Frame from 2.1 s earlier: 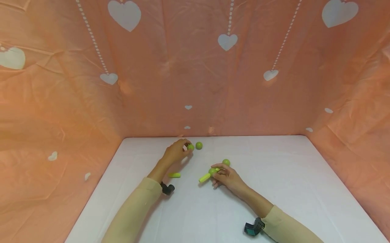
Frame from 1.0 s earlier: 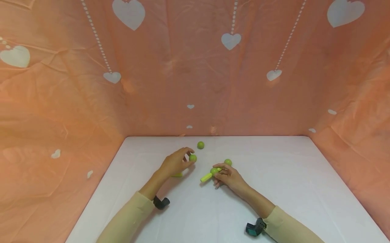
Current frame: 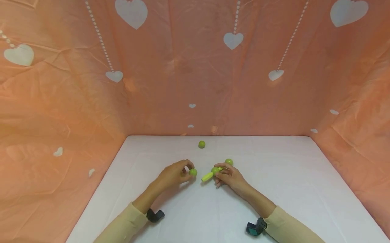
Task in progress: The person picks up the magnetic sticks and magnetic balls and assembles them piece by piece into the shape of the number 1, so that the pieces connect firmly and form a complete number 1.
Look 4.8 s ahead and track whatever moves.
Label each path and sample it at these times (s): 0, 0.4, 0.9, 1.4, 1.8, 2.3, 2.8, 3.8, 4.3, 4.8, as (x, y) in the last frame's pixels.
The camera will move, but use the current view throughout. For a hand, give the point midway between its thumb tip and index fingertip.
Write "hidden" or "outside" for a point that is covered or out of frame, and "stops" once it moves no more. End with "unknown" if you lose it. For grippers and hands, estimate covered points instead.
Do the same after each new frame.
green magnetic ball: (193, 173) (194, 178) (196, 181) (198, 182) (199, 186) stops
left hand: (191, 173) (192, 180) (194, 183) (195, 183) (196, 181) (191, 179) (187, 175) (179, 172) (178, 173) (177, 176)

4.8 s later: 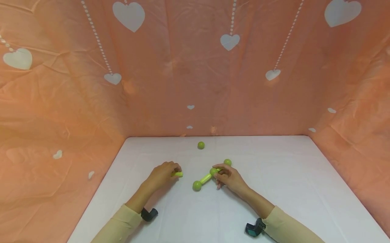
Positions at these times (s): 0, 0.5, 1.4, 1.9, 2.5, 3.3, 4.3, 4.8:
lime magnetic stick: (178, 174) (178, 175) (181, 180) (184, 185) (187, 190) (189, 192) stops
left hand: (177, 176) (177, 177) (181, 182) (183, 187) (185, 192) (188, 193) (189, 188) (190, 172)

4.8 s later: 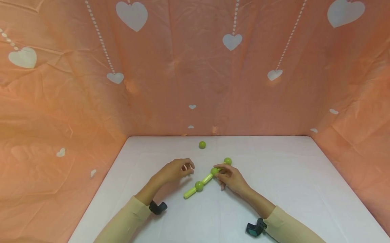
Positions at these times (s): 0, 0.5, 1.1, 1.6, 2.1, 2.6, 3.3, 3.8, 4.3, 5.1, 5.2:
green magnetic ball: (202, 144) (202, 144) (202, 144) (202, 144) (202, 144) (202, 145) (201, 145) (198, 148) (196, 152) (186, 162) (185, 164)
left hand: (191, 171) (192, 161) (194, 152) (196, 147) (199, 145) (202, 146) (200, 147) (198, 149) (195, 153) (185, 162) (184, 164)
right hand: (213, 172) (213, 172) (212, 172) (213, 172) (213, 172) (213, 173) (213, 173) (213, 173) (213, 174) (206, 178) (204, 179)

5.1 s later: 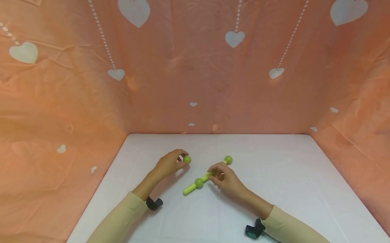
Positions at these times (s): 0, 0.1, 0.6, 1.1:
green magnetic ball: (187, 160) (186, 161) (182, 169) (178, 178)
left hand: (186, 160) (185, 162) (180, 170) (176, 179)
right hand: (206, 176) (205, 177) (199, 180) (194, 184)

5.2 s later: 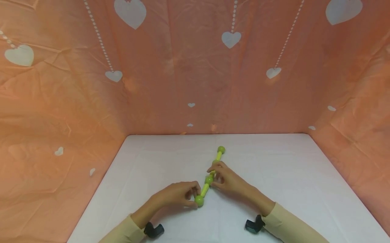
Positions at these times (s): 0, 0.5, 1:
green magnetic ball: (199, 200) (208, 201) (215, 201)
lime magnetic stick: (205, 190) (211, 190) (215, 190)
left hand: (196, 202) (204, 203) (210, 203)
right hand: (207, 178) (212, 175) (215, 174)

